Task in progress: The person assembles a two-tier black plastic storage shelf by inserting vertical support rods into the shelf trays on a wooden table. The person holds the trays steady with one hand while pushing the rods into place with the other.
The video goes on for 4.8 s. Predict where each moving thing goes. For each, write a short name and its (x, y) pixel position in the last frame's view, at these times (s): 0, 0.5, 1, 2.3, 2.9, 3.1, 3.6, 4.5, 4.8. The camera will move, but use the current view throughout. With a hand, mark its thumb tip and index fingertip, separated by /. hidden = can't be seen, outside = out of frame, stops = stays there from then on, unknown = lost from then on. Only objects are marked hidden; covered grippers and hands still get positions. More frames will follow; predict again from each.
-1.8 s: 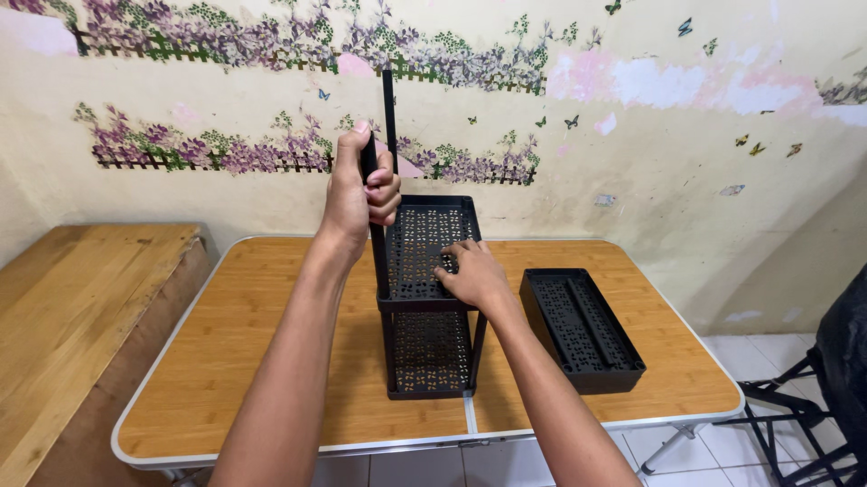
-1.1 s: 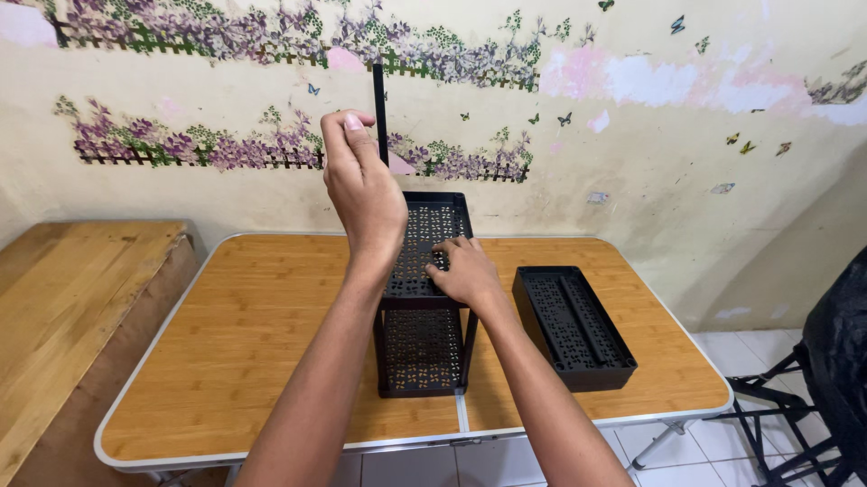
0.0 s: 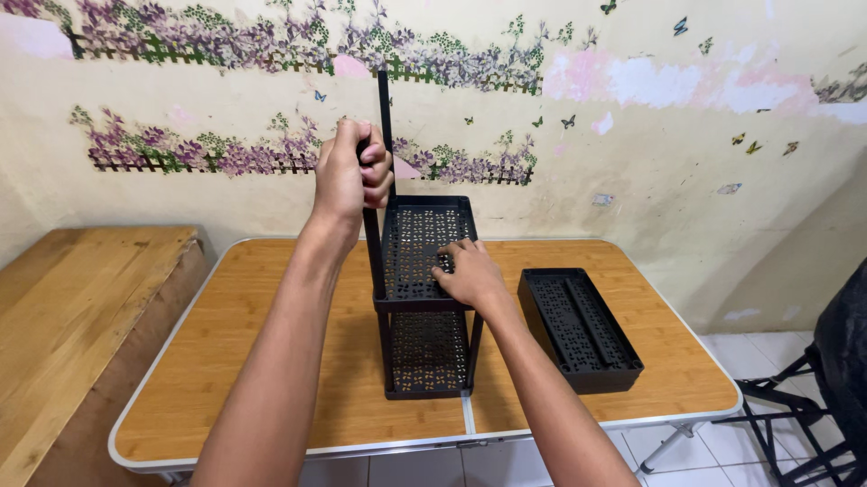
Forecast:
left hand: (362, 122)/(362, 159) (355, 115)/(386, 124) (390, 160)/(402, 147) (402, 166)/(397, 149) (363, 123)/(381, 164) (357, 114)/(376, 171) (358, 119)/(367, 167) (363, 119)/(366, 166) (360, 120)/(373, 166)

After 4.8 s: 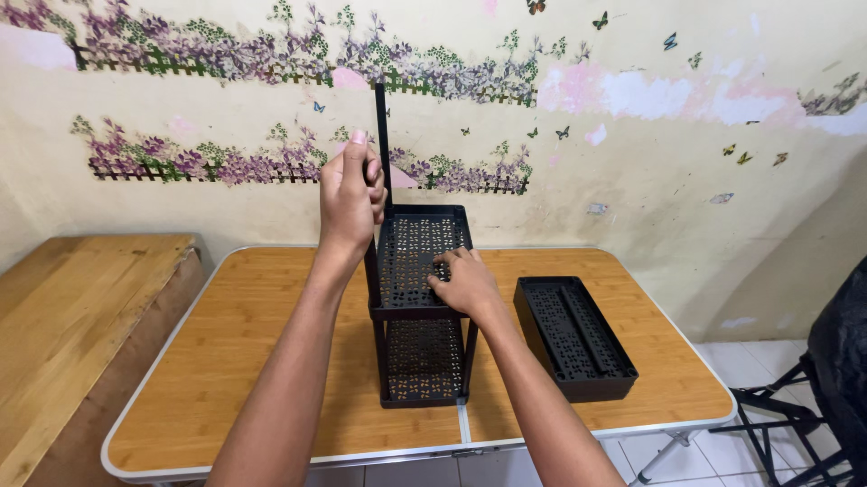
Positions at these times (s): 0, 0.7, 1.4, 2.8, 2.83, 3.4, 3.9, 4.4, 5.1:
black plastic support rod: (368, 230) (368, 228) (368, 228) (366, 229) (366, 229) (374, 228) (378, 245) (466, 217) (551, 219)
black plastic support rod: (385, 146) (385, 146) (385, 146) (385, 146) (385, 146) (385, 146) (346, 154) (302, 180) (340, 203)
left hand: (355, 133)/(368, 177) (346, 132)/(361, 193) (357, 130)/(353, 192) (360, 132)/(357, 181) (359, 132)/(357, 182) (354, 137)/(375, 187) (364, 142)/(404, 169) (312, 194)/(273, 179) (344, 180)/(349, 170)
right hand: (430, 279)/(439, 263) (432, 280)/(440, 262) (430, 278)/(440, 262) (430, 280)/(439, 264) (430, 280)/(439, 264) (440, 263)/(441, 257) (372, 267)/(376, 260) (458, 231)/(449, 262) (547, 219)/(530, 231)

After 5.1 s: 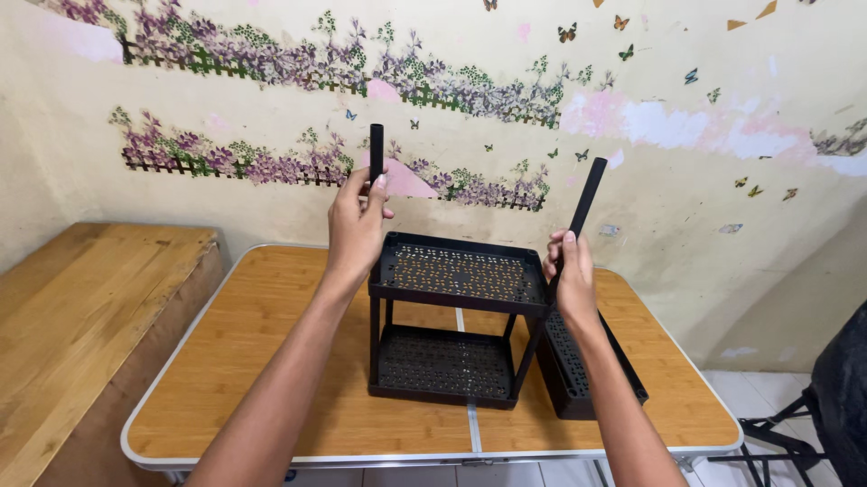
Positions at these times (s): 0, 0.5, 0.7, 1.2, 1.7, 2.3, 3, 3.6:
black plastic support rod: (576, 230) (578, 245) (580, 244) (580, 246) (573, 246) (590, 249) (574, 246) (575, 244)
black plastic support rod: (377, 200) (368, 219) (369, 218) (372, 219) (370, 219) (381, 214) (370, 225) (367, 212)
left hand: (385, 179)/(387, 170) (376, 188)/(384, 202) (370, 178)/(387, 213) (372, 182)/(382, 219) (368, 181)/(376, 218) (385, 131)/(399, 167) (369, 132)/(365, 177) (382, 183)/(392, 184)
right hand: (572, 230)/(554, 241) (577, 207)/(570, 252) (582, 209)/(579, 247) (598, 186)/(584, 208) (597, 160)/(596, 193) (624, 166)/(618, 202) (592, 177)/(578, 211) (562, 235)/(556, 266)

